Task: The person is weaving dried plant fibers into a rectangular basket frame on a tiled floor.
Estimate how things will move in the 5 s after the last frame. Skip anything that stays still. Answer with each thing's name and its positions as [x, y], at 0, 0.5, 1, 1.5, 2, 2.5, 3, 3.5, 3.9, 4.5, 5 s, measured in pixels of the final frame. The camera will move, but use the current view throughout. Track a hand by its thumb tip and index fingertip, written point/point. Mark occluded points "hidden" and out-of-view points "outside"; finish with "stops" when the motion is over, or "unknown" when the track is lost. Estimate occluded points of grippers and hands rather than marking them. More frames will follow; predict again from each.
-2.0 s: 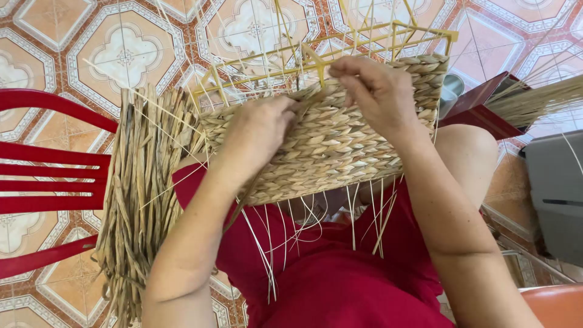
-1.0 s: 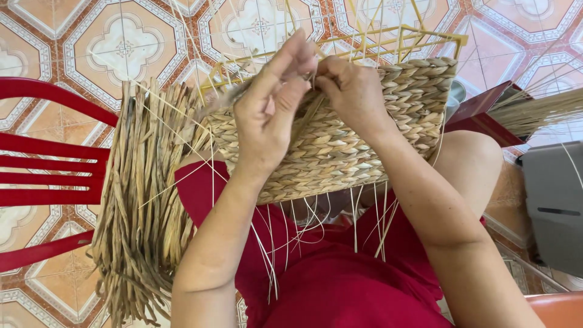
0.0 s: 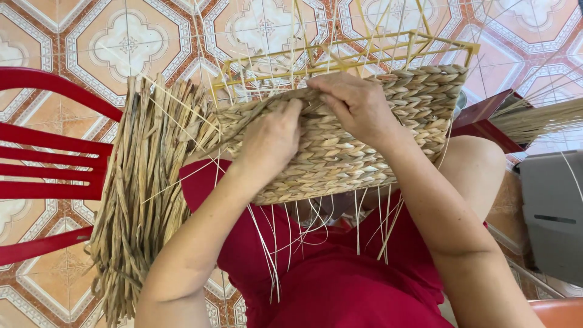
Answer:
left hand: [291, 121]/[295, 108] [312, 111]/[306, 99] [263, 35]/[294, 40] [261, 100]/[254, 93] [274, 116]/[282, 87] [279, 90]/[290, 69] [291, 81]/[293, 69] [273, 98]/[257, 74] [243, 117]/[246, 108] [150, 152]/[144, 150] [102, 144]/[113, 137]
right hand: [324, 95]/[313, 82] [317, 83]/[317, 77] [319, 76]/[318, 73] [306, 88]/[305, 80] [338, 65]/[336, 67] [305, 85]/[302, 77] [308, 79]/[307, 69] [301, 83]/[293, 80] [300, 84]/[302, 75] [413, 113]/[409, 111] [406, 118]/[404, 112]

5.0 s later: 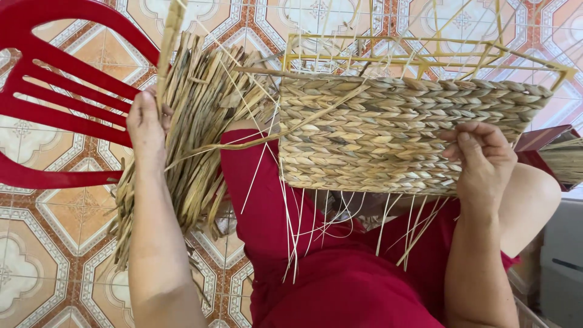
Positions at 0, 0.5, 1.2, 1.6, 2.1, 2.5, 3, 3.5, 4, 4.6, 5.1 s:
woven basket on yellow wire frame: [399, 123] [414, 126] [423, 125] [420, 128] [417, 127] stops
long flat dried fiber strand: [169, 46] [266, 132] [258, 114] [252, 112] [247, 121] [253, 122] [215, 157] [229, 140] [225, 147] [303, 109] [306, 114]
left hand: [150, 95]/[162, 90] [161, 180]/[133, 148] [353, 148]/[364, 105] [356, 98]/[354, 89] [369, 90]/[368, 77] [373, 92]/[365, 85] [328, 99]/[338, 85] [357, 94]/[344, 90] [352, 32]/[357, 68] [221, 77]/[264, 45] [309, 82]/[300, 77]
right hand: [466, 133]/[467, 126] [397, 154]/[388, 144] [354, 140]/[358, 133] [385, 93]/[397, 63] [382, 108]/[393, 105] [378, 98]/[383, 94] [407, 65]/[406, 73] [363, 73]/[367, 67] [371, 67]/[368, 63] [359, 66]/[362, 63] [361, 74]/[363, 69]

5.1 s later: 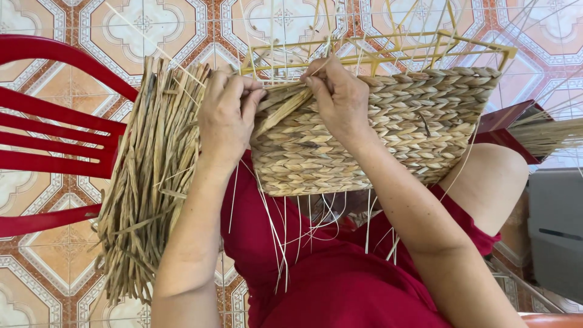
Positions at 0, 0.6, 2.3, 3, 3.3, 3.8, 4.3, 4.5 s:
woven basket on yellow wire frame: [370, 119] [358, 121] [361, 121] [358, 121] [359, 125] [368, 127] stops
long flat dried fiber strand: [266, 123] [205, 171] [203, 168] [205, 171] [203, 162] [135, 132] [198, 46] [182, 30]
left hand: [263, 92]/[253, 89] [290, 120]/[283, 91] [288, 102]/[278, 92] [275, 108]/[277, 84] [276, 106]/[279, 90] [271, 96]/[255, 85] [285, 66]/[287, 59] [291, 68]/[282, 56]
right hand: [312, 78]/[312, 74] [506, 97]/[488, 94] unknown

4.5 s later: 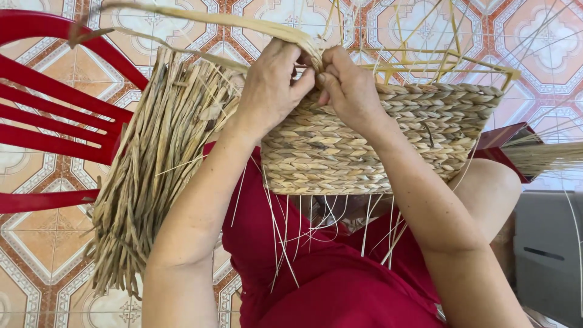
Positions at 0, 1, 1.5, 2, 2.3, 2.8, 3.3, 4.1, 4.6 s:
long flat dried fiber strand: [214, 18] [192, 119] [198, 130] [154, 143] [183, 164] [248, 114] [186, 163] [260, 110] [196, 167]
left hand: [311, 66]/[305, 53] [277, 94]/[262, 73] [296, 114]/[282, 91] [284, 82]/[273, 78] [288, 70]/[295, 54] [227, 53]/[263, 31] [271, 86]/[249, 78] [258, 97]/[265, 89] [270, 107]/[274, 97]
right hand: [323, 75]/[324, 66] [311, 81]/[309, 73] [320, 69]/[323, 59] [298, 79]/[301, 73] [308, 78]/[309, 66] [296, 74]/[297, 70] [292, 84]/[287, 72] [297, 75]/[305, 73] [297, 82]/[294, 75]

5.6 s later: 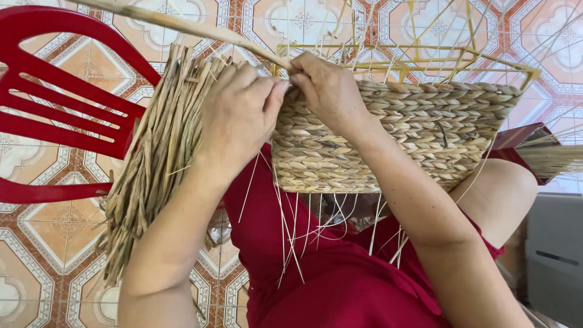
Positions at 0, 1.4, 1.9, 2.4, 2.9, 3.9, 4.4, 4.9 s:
long flat dried fiber strand: [187, 26] [191, 89] [214, 85] [158, 70] [189, 135] [187, 144] [194, 148] [255, 118]
left hand: [281, 85]/[274, 85] [274, 104]/[263, 96] [221, 109]/[206, 94] [274, 68]/[267, 52] [263, 73]/[250, 66] [267, 71]/[278, 70] [237, 68]/[241, 63] [212, 64]/[210, 55]
right hand: [294, 76]/[297, 69] [287, 86]/[287, 74] [282, 74]/[285, 67] [290, 68]/[291, 54] [287, 67]/[291, 57] [315, 115]/[306, 98] [369, 143]/[360, 137] [370, 144]/[358, 139]

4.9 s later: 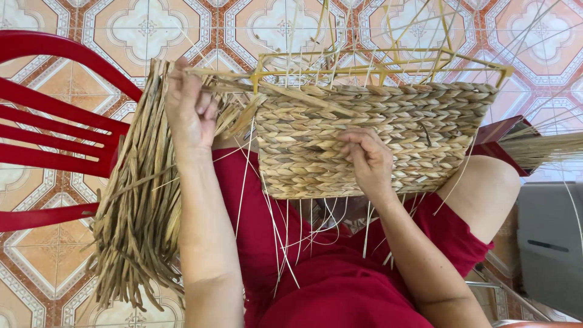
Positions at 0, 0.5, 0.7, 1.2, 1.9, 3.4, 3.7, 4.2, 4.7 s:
long flat dried fiber strand: [239, 124] [209, 135] [195, 126] [128, 127] [180, 38] hidden hidden hidden hidden
left hand: [191, 75]/[188, 66] [187, 123]/[202, 126] [247, 132]/[250, 123] [249, 104]/[240, 95] [254, 82]/[251, 78] [254, 82]/[256, 77] [252, 85]/[253, 82] [252, 84]/[251, 80] [251, 84]/[250, 86]
right hand: [354, 140]/[342, 136] [290, 110]/[286, 99] [241, 87]/[246, 75] [247, 75]/[245, 69] [251, 67]/[242, 67] [274, 73]/[269, 65] [259, 79]/[258, 68] [265, 94]/[261, 76] [280, 119]/[289, 102]

